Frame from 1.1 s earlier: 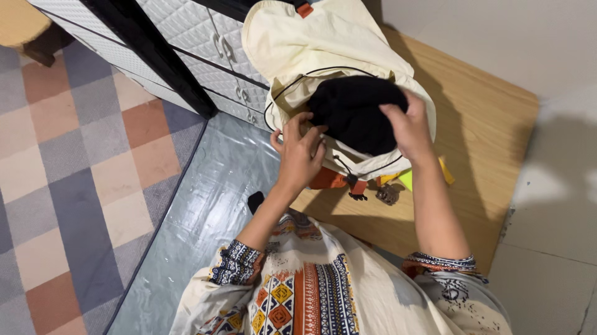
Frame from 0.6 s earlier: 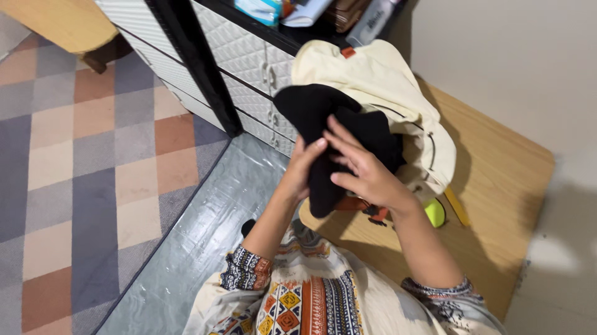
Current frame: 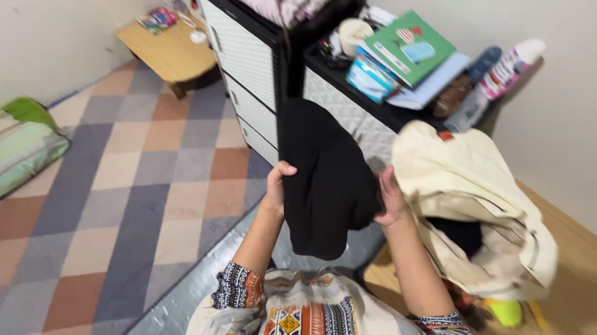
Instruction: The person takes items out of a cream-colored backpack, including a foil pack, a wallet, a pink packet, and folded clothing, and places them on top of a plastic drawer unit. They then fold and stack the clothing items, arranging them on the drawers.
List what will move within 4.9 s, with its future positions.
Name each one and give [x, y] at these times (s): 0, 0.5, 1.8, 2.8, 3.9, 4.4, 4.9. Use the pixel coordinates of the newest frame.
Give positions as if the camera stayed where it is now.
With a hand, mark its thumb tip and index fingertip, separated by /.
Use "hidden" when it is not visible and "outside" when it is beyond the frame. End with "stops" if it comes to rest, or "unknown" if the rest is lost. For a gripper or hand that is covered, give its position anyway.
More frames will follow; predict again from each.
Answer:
black folded garment: [325, 179] [283, 116] outside outside hidden hidden hidden
cream-colored backpack: [471, 200] [471, 200] [471, 200] [471, 200] [459, 164] [448, 167] [449, 169]
left hand: [291, 168]/[319, 160] [251, 114]/[259, 94] outside [264, 18]/outside [426, 183]/[424, 182] [422, 213]/[434, 185] [426, 207]/[433, 192]
right hand: [385, 169]/[351, 163] [318, 115]/[322, 75] outside [290, 19]/outside [466, 183]/[465, 178] [445, 238]/[434, 236] [449, 215]/[446, 206]

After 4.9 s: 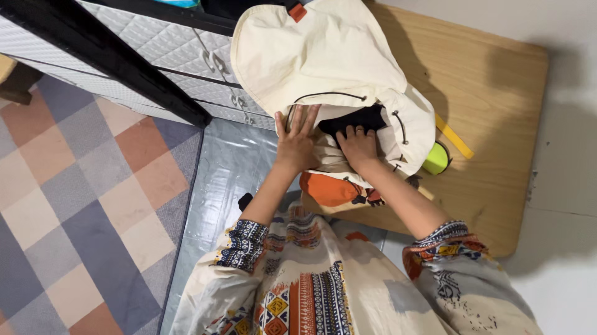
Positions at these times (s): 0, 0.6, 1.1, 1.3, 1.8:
black folded garment: [353, 122] [346, 129] [352, 116] [354, 106] [240, 138]
cream-colored backpack: [331, 88] [334, 93] [319, 79] [303, 82] [297, 127]
left hand: [319, 156]/[320, 134] [317, 161]/[311, 155] [314, 138]/[313, 114] [325, 152]/[327, 132] [234, 156]/[236, 134]
right hand: [348, 143]/[343, 133] [366, 120]/[360, 103] [369, 108]/[363, 97] [376, 97]/[370, 91] [276, 183]/[257, 156]

